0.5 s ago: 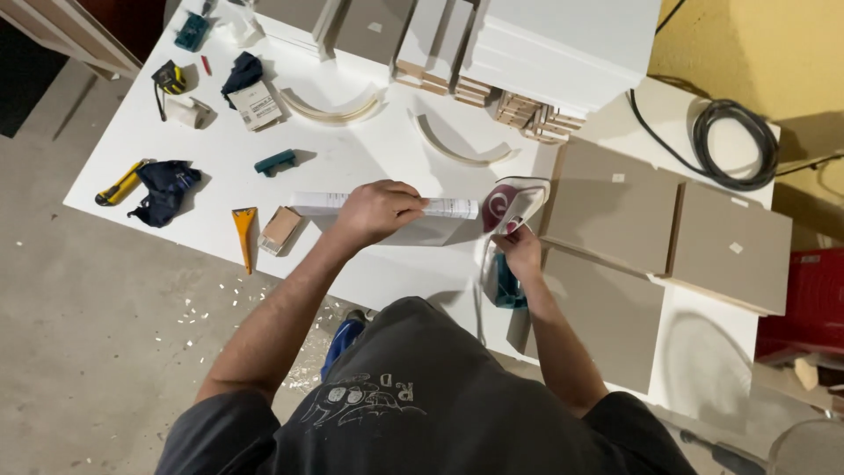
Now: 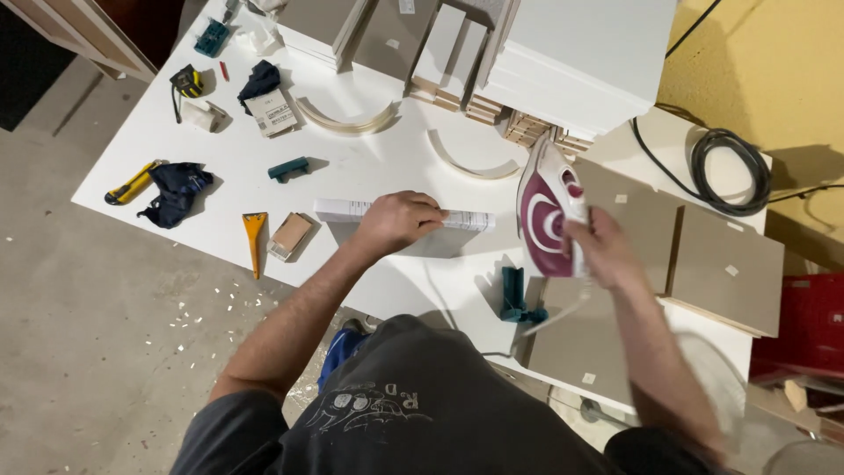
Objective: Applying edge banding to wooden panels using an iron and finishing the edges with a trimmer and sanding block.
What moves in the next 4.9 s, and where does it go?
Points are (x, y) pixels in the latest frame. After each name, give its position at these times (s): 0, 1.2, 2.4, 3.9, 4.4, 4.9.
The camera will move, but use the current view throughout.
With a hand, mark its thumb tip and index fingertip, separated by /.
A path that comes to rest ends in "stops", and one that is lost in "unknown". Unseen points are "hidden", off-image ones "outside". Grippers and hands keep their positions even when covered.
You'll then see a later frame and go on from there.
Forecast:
purple and white clothes iron: (551, 211) (497, 217) (444, 213) (371, 209) (471, 217) (487, 222)
left hand: (442, 224)/(440, 223) (431, 229)/(431, 226) (348, 229)/(338, 197) (345, 234)/(342, 219) (347, 234)/(340, 222) (344, 235)/(337, 224)
right hand: (558, 222)/(564, 221) (490, 208)/(525, 207) (438, 206)/(475, 200) (359, 206)/(403, 190) (464, 213)/(502, 201) (480, 217)/(517, 209)

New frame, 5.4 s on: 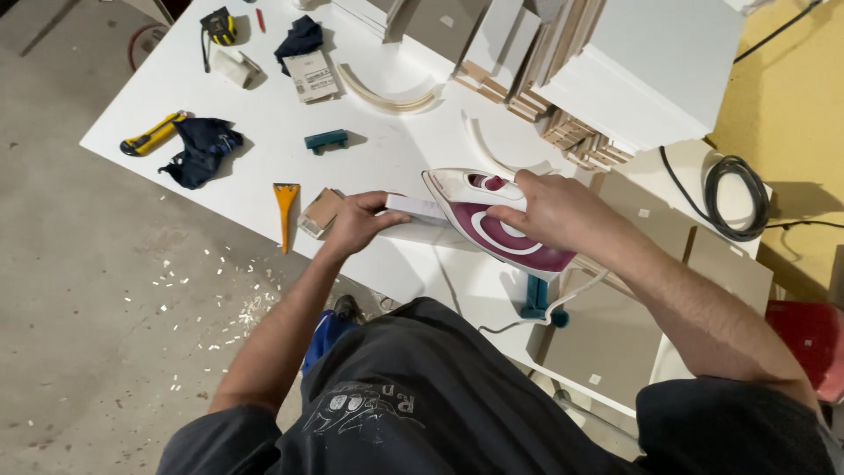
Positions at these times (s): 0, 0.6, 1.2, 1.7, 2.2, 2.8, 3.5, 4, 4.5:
purple and white clothes iron: (498, 216) (420, 202) (434, 204) (533, 226) (594, 242) (488, 212) (409, 197) (447, 203) (600, 241)
right hand: (489, 213)/(526, 201) (410, 196)/(448, 184) (422, 197)/(461, 188) (530, 220)/(561, 209) (593, 234)/(618, 229) (477, 215)/(512, 202) (395, 190)/(435, 180) (435, 197)/(473, 188) (598, 219)/(616, 223)

